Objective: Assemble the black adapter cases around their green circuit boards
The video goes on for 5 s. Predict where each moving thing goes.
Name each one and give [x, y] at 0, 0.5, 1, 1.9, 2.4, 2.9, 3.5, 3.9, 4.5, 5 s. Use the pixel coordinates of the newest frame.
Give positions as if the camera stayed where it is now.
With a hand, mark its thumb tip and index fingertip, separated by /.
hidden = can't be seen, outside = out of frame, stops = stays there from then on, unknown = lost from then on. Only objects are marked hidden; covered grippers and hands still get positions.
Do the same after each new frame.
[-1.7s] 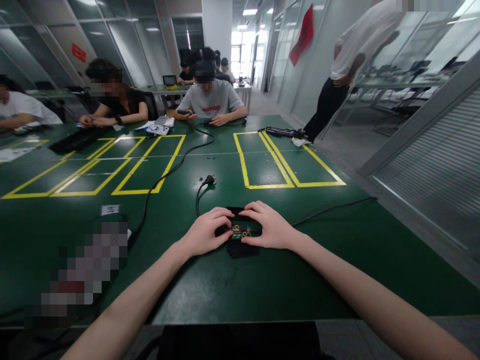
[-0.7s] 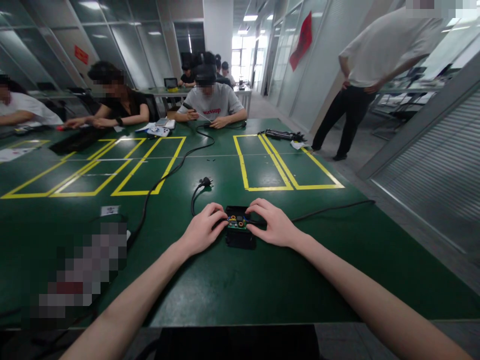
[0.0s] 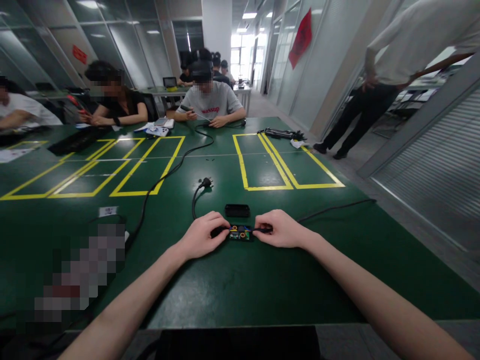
black adapter case top half: [237, 210] [237, 210] [237, 210] [238, 209] [238, 212] [235, 220] [237, 222] [238, 228] stops
left hand: [227, 231]/[229, 232] [223, 230]/[226, 233] [223, 223]/[225, 228] [228, 232]/[230, 201] [228, 232]/[231, 202] [228, 233]/[232, 216] [231, 230]/[233, 221] [236, 237]/[235, 228] [238, 237]/[236, 228] [238, 235]/[239, 222]
right hand: [254, 232]/[262, 236] [249, 226]/[258, 235] [248, 221]/[253, 226] [247, 212]/[245, 202] [248, 216]/[247, 208] [248, 224]/[245, 220] [247, 233]/[237, 220] [243, 237]/[238, 228] [241, 239]/[237, 228] [241, 234]/[237, 225]

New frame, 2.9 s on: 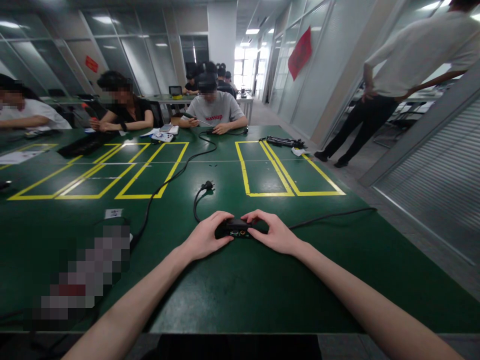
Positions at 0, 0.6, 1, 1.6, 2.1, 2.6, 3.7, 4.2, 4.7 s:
black adapter case top half: [238, 225] [239, 227] [240, 233] [242, 234] [241, 232] [243, 231] [262, 200] [312, 184] [317, 190]
black adapter case bottom half: [239, 237] [239, 235] [240, 239] [242, 240] [242, 238] [244, 237] [262, 204] [312, 187] [316, 193]
left hand: [230, 238]/[234, 221] [233, 235]/[235, 226] [238, 243]/[236, 234] [240, 242]/[237, 233] [240, 241]/[241, 228] [237, 236]/[239, 227] [235, 231]/[244, 215] [237, 239]/[243, 231] [235, 239]/[241, 234]
right hand: [249, 229]/[247, 226] [249, 239]/[239, 225] [244, 242]/[239, 234] [242, 245]/[239, 233] [243, 240]/[239, 230] [243, 239]/[240, 229] [262, 207]/[267, 205] [309, 186]/[316, 186] [310, 194]/[319, 190]

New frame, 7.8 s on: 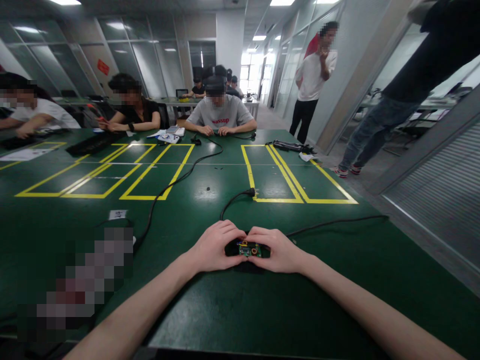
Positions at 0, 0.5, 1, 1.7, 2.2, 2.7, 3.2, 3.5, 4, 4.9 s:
green circuit board with power cords: [250, 249] [247, 242] [245, 241] [243, 233] [247, 244] [245, 242] stops
black adapter case top half: [286, 209] [247, 226] [245, 224] stops
black adapter case bottom half: [246, 265] [248, 265] [246, 259] [246, 249] [246, 249] [246, 249] [246, 247] stops
left hand: [246, 257]/[246, 242] [243, 257]/[247, 234] [242, 246]/[245, 235] [234, 229]/[232, 232] [236, 242]/[235, 245] [236, 249]/[232, 245] [232, 239]/[232, 242] [233, 236]/[234, 240] [231, 234]/[227, 239] [239, 250]/[240, 211]
right hand: [248, 258]/[242, 251] [252, 247]/[249, 240] [251, 248]/[246, 234] [252, 233]/[250, 224] [260, 241]/[258, 244] [259, 242]/[257, 244] [258, 245]/[259, 244] [254, 249]/[259, 245] [258, 244]/[257, 241] [255, 230]/[251, 219]

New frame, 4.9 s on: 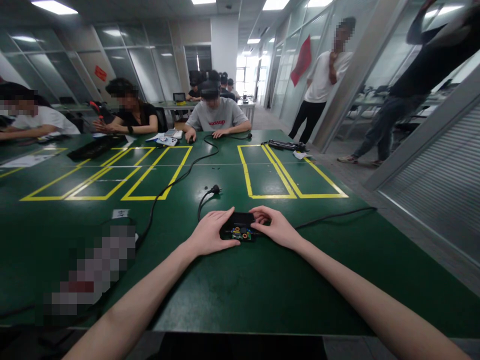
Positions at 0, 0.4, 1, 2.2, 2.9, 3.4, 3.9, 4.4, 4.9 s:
black adapter case top half: [241, 218] [240, 220] [241, 223] [241, 230] [244, 231] [245, 234] [248, 234] [248, 232] [244, 230]
left hand: [237, 245]/[237, 208] [236, 244]/[237, 208] [236, 245]/[239, 214] [236, 244]/[231, 230] [239, 239]/[237, 230] [244, 243]/[242, 232] [245, 241]/[246, 229] [244, 240]/[245, 229] [242, 239]/[244, 224]
right hand: [251, 225]/[247, 216] [252, 226]/[249, 216] [253, 226]/[250, 221] [257, 238]/[248, 230] [253, 242]/[244, 231] [248, 242]/[243, 233] [247, 242]/[244, 230] [247, 242]/[246, 231] [249, 236]/[245, 229]

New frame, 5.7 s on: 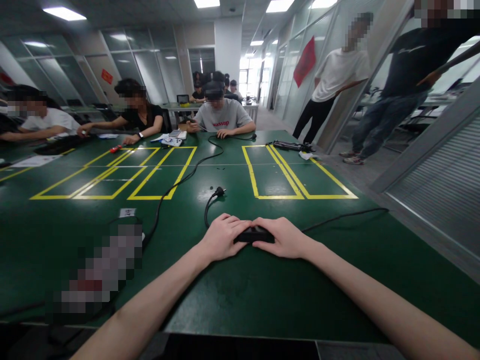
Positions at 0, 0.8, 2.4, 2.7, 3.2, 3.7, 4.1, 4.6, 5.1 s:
green circuit board with power cords: hidden hidden [324, 195] [322, 194] [321, 195] [277, 211] [256, 237] stops
black adapter case top half: [254, 233] [326, 182] [329, 191] hidden hidden hidden hidden [253, 222] [248, 220]
black adapter case bottom half: [254, 239] [324, 186] [316, 195] [315, 194] [311, 195] [269, 217] [256, 252] [256, 255] [257, 258]
left hand: [248, 241]/[253, 227] [249, 241]/[256, 227] [243, 238]/[252, 236] [244, 240]/[252, 236] [245, 242]/[253, 238] [247, 240]/[255, 227] [250, 243]/[255, 233] [250, 252]/[256, 225] [249, 245]/[250, 227]
right hand: [254, 245]/[250, 233] [320, 184]/[329, 183] [321, 191]/[327, 186] [315, 193]/[321, 193] [314, 194]/[320, 191] [274, 217]/[271, 210] [259, 242]/[251, 231] [260, 237]/[255, 233] [256, 246]/[248, 232]

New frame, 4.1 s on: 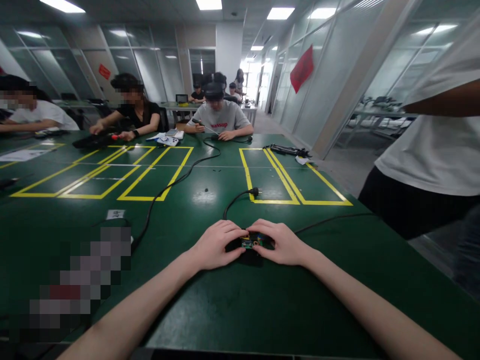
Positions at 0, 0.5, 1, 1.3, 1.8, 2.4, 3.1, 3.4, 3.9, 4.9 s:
green circuit board with power cords: [251, 243] [249, 240] [247, 242] [249, 242] [243, 235] [247, 248] [245, 237] stops
black adapter case bottom half: [251, 258] [250, 261] [251, 264] [251, 260] [247, 252] [247, 252] [245, 243] stops
left hand: [245, 249]/[250, 239] [244, 258]/[251, 230] [244, 250]/[245, 231] [243, 243]/[245, 238] [233, 233]/[241, 226] [237, 244]/[235, 249] [235, 235]/[232, 237] [233, 234]/[234, 238] [233, 234]/[233, 237] [227, 237]/[235, 237]
right hand: [254, 248]/[246, 236] [255, 242]/[250, 238] [250, 252]/[243, 237] [251, 248]/[246, 238] [250, 238]/[245, 228] [259, 246]/[261, 249] [256, 237]/[255, 238] [255, 238]/[253, 240] [256, 237]/[256, 238] [257, 232]/[255, 238]

